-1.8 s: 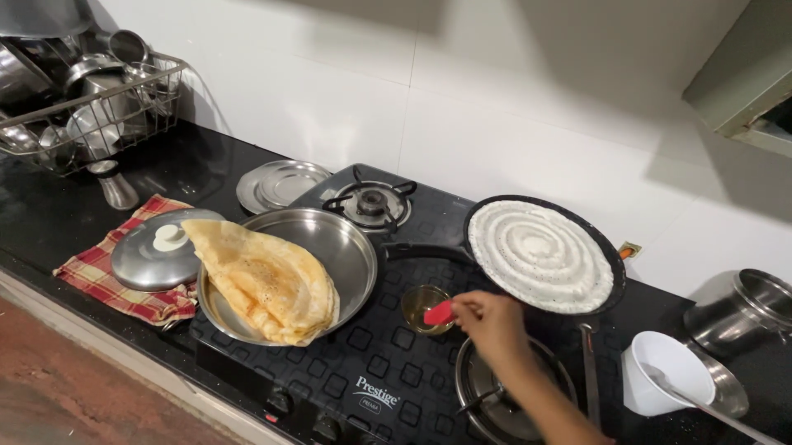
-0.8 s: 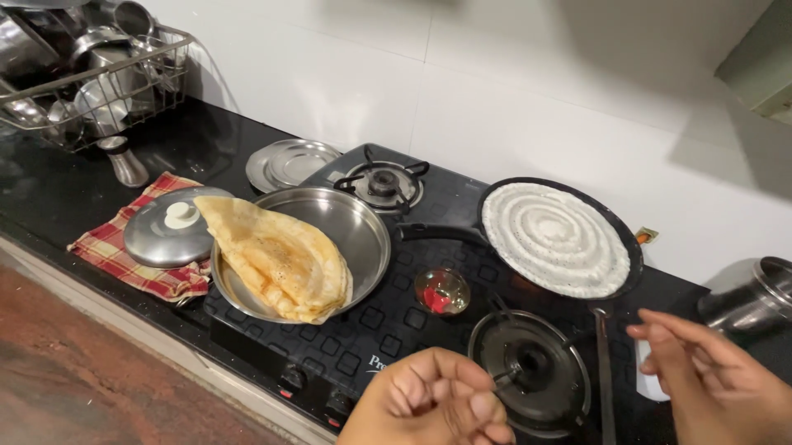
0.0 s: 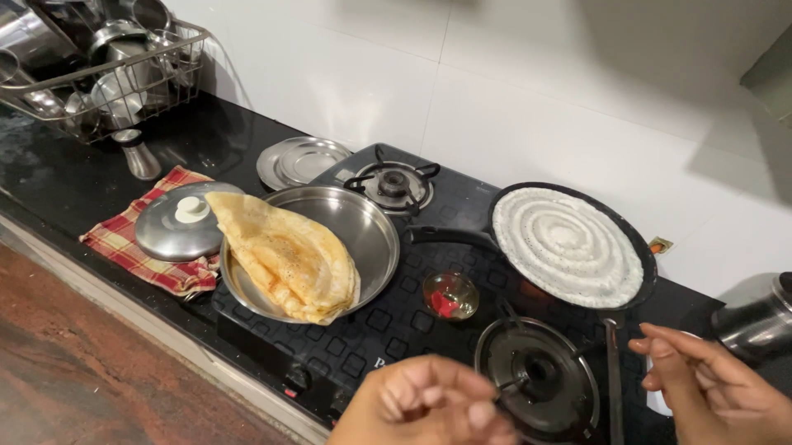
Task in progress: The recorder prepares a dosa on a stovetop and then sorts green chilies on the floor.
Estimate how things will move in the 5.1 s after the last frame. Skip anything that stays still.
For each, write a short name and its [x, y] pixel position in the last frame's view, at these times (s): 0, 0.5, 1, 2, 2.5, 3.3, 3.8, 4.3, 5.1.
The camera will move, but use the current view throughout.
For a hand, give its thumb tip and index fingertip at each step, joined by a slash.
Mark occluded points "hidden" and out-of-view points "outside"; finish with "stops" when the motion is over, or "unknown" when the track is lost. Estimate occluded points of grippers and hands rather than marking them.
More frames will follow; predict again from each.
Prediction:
red silicone oil brush: [443, 303] [443, 303] [443, 303] [441, 302] [495, 284] [532, 274] [534, 270] [607, 202] [632, 194]
small steel oil bowl: [450, 295] [450, 295] [450, 295] [438, 296] [482, 286] [504, 277] [539, 253] [492, 247] [440, 290]
right hand: [659, 341]/[655, 334] [674, 370]/[668, 341] [674, 356]/[682, 341] [452, 307]/[460, 305] [511, 271]/[513, 271] [534, 273]/[532, 264] [544, 264]/[537, 260] [621, 197]/[616, 192] [643, 187]/[641, 184]

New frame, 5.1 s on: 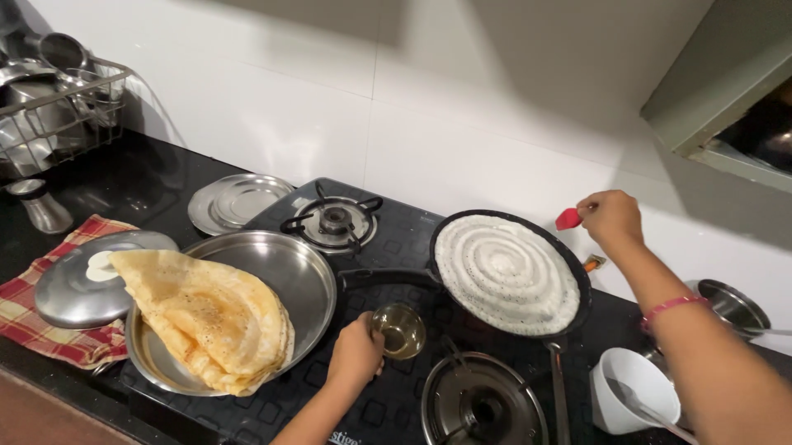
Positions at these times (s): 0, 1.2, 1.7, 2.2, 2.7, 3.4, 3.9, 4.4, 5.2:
red silicone oil brush: [570, 219] [528, 220] [396, 329] [402, 334] stops
left hand: [375, 332]/[380, 320] [373, 292]/[381, 267] [359, 339]/[368, 322] [354, 353]/[366, 343] [362, 366]/[373, 354] [376, 369]/[378, 333] [421, 396]/[420, 374] outside outside
right hand: [580, 211]/[578, 208] [553, 240]/[549, 235] [407, 323]/[406, 323] outside outside [454, 374]/[457, 344] [565, 415]/[570, 401] outside outside

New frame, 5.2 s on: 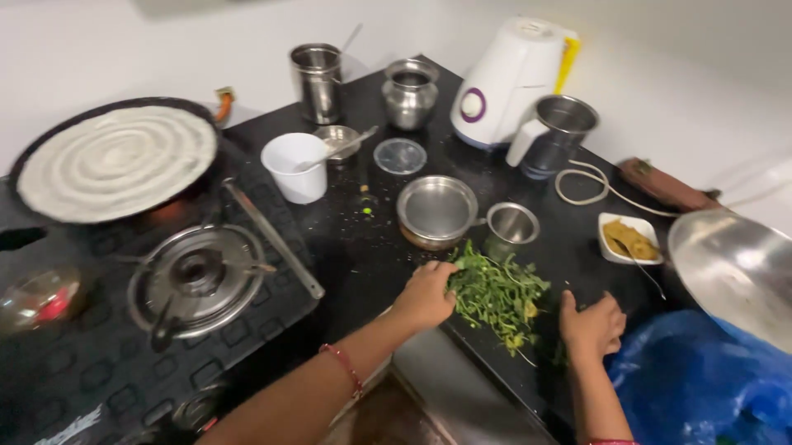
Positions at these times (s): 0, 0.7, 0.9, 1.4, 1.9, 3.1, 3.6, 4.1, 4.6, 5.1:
shallow steel plate: hidden hidden hidden hidden hidden outside outside outside [441, 383] [397, 351]
pile of green vegetable scraps: [497, 294] [498, 299] [499, 305] [497, 311] [509, 309] [496, 297] [496, 297] [496, 297] [504, 305] [512, 313]
left hand: [451, 293]/[453, 267] [477, 278]/[463, 253] [485, 276]/[465, 248] [489, 276]/[476, 250] [493, 266]/[476, 241] [635, 369]/[651, 341] [594, 414]/[611, 392] [535, 346]/[558, 367] [412, 330]/[429, 329] [342, 331]/[360, 324]
right hand: [565, 296]/[610, 294] [514, 317]/[535, 280] [502, 292]/[517, 264] [495, 258]/[506, 241] [535, 271]/[554, 251] unknown

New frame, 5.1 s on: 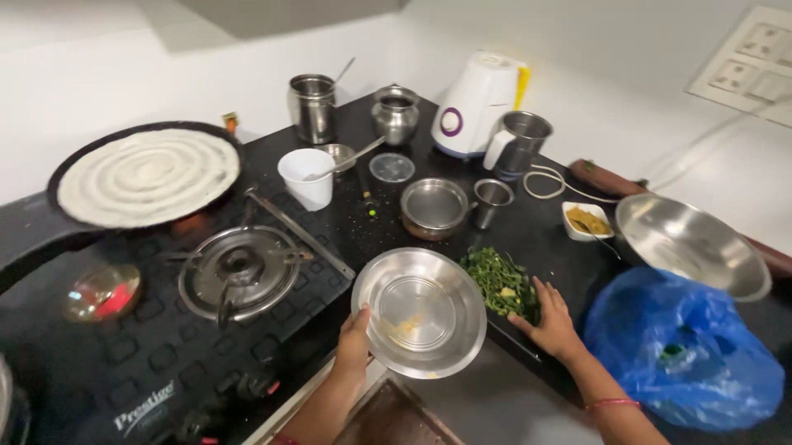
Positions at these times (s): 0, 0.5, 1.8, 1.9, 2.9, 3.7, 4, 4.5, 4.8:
shallow steel plate: [418, 311] [423, 310] [463, 304] [471, 304] [423, 299] [426, 305] [430, 306] [454, 300] [469, 300]
pile of green vegetable scraps: [501, 283] [481, 277] [476, 268] [463, 290] [407, 291] [408, 297] [411, 297] [437, 293] [450, 293]
left hand: [365, 307]/[376, 303] [361, 313]/[375, 312] [399, 302]/[408, 299] [406, 303]/[417, 299] [360, 304]/[368, 300] [362, 309]/[365, 307] [366, 309]/[374, 305] [393, 297]/[401, 296] [409, 294]/[417, 291]
right hand: [511, 318]/[537, 276] [474, 294]/[467, 259] [472, 265]/[468, 244] [457, 285]/[451, 264] [517, 330]/[523, 274] [467, 267]/[474, 240] [482, 261]/[486, 254] [499, 244]/[499, 239] [472, 268]/[469, 258]

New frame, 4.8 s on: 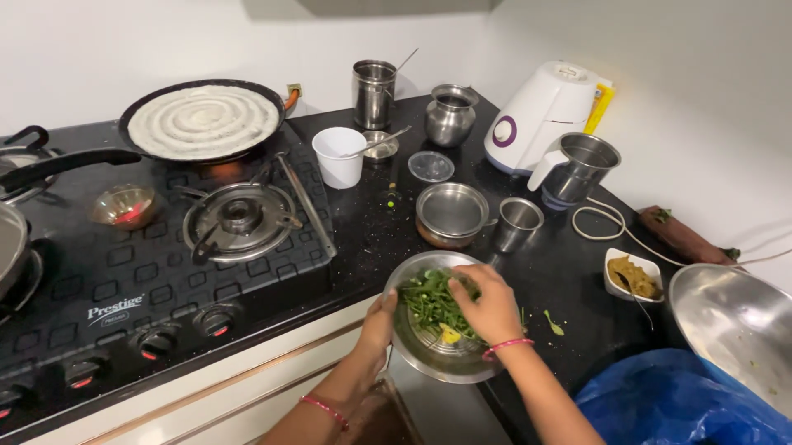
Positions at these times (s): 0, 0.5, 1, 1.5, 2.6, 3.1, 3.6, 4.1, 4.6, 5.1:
shallow steel plate: [448, 316] [396, 324] [383, 328] [401, 326] [383, 321] [414, 314] [446, 317] [459, 323] [451, 313] [446, 307]
pile of green vegetable scraps: [436, 304] [394, 314] [384, 317] [400, 316] [384, 324] [417, 314] [448, 308] [461, 312] [452, 305] [447, 298]
left hand: [392, 291]/[405, 292] [332, 308]/[346, 304] [318, 315]/[330, 311] [336, 310]/[350, 308] [318, 323]/[325, 317] [351, 299]/[362, 298] [387, 290]/[396, 295] [402, 294]/[412, 298] [392, 288]/[400, 292] [384, 284]/[398, 285]
right hand: [454, 281]/[456, 270] [479, 326]/[512, 286] [444, 281]/[441, 272] [508, 279]/[518, 283] [437, 282]/[426, 264] [510, 305]/[505, 286] [539, 329]/[533, 331] [525, 297]/[524, 279] [539, 321]/[533, 320] [535, 299]/[542, 285]

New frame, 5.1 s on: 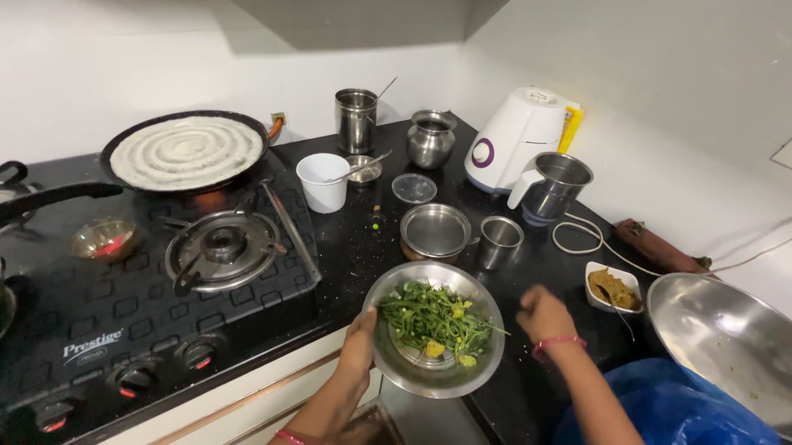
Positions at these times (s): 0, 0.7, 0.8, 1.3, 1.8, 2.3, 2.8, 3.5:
shallow steel plate: [433, 329] [388, 286] [364, 292] [102, 391] outside hidden hidden hidden
pile of green vegetable scraps: [433, 320] [384, 276] [361, 281] [90, 378] outside hidden hidden hidden
left hand: [370, 309]/[384, 309] [305, 279]/[329, 273] [275, 287]/[302, 278] outside unknown
right hand: [521, 316]/[527, 302] [421, 233]/[413, 221] [404, 206]/[394, 199] outside unknown

